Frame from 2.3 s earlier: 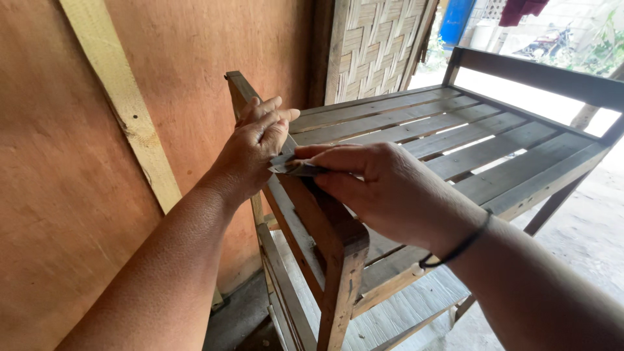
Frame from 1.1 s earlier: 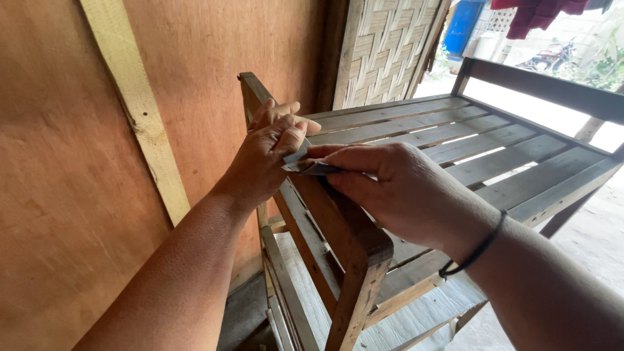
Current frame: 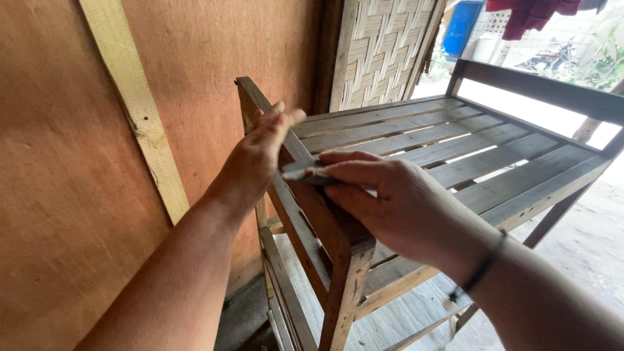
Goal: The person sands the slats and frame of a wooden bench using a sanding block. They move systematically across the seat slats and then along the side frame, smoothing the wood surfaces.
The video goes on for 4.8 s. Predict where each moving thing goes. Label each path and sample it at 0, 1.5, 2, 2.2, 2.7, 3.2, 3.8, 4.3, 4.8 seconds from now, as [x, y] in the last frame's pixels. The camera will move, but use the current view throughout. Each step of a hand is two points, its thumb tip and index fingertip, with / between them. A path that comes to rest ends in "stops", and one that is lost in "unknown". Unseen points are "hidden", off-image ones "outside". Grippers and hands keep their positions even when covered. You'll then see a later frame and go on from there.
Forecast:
folded gray sandpaper: [307, 175] [294, 145] [300, 146] [291, 130] [294, 126] [290, 125] [289, 132] [278, 117] [278, 113]
left hand: [271, 115]/[302, 117] [266, 151]/[298, 130] [247, 163]/[300, 131] [261, 131]/[290, 113] [263, 134]/[296, 111] [268, 126]/[293, 113] [272, 134]/[288, 116] [267, 129]/[281, 104] [261, 120]/[278, 102]
right hand: [330, 191]/[310, 178] [346, 205]/[319, 184] [338, 194]/[312, 165] [334, 181]/[306, 166] [317, 178]/[293, 153] [291, 242]/[267, 213] [295, 238]/[276, 174] [260, 178]/[265, 127] [287, 166]/[265, 117]

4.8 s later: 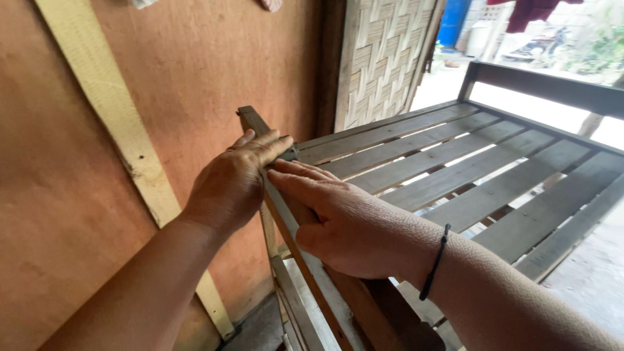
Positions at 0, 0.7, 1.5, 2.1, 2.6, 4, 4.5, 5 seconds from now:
folded gray sandpaper: [288, 154] [279, 156] [275, 138] [286, 155] [286, 151] [288, 153] [275, 136] [252, 125]
left hand: [269, 164]/[286, 140] [256, 158]/[275, 138] [242, 145]/[273, 127] [270, 163]/[284, 139] [271, 159]/[281, 139] [276, 170]/[284, 136] [272, 151]/[267, 119] [258, 134]/[257, 121]
right hand: [308, 230]/[276, 169] [302, 224]/[264, 172] [305, 225]/[269, 175] [308, 221]/[268, 176] [305, 223]/[265, 178] [303, 224]/[266, 186] [298, 217]/[270, 172] [292, 188]/[280, 159]

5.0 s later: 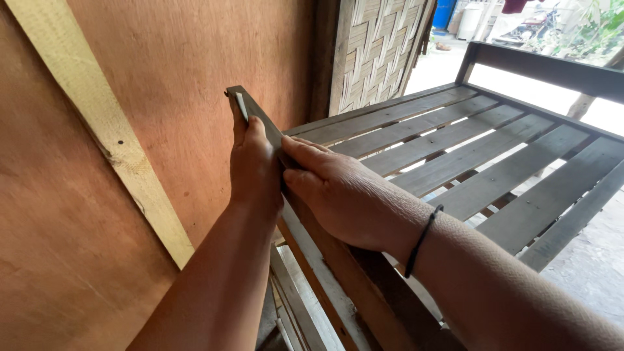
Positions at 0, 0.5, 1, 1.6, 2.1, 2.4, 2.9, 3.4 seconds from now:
folded gray sandpaper: [242, 107] [238, 101] [236, 108] [221, 95] [235, 102] [248, 125] [253, 143] [258, 160]
left hand: [249, 117]/[247, 103] [245, 110]/[234, 100] [245, 118]/[252, 113] [227, 102]/[238, 109] [240, 108]/[246, 107] [257, 135]/[262, 127] [265, 145]/[263, 137] [273, 156]/[290, 169]
right hand: [289, 176]/[274, 144] [287, 173]/[273, 140] [291, 173]/[276, 142] [290, 180]/[278, 144] [289, 176]/[276, 144] [298, 201]/[272, 150] [329, 210]/[290, 167] [352, 231]/[309, 185]

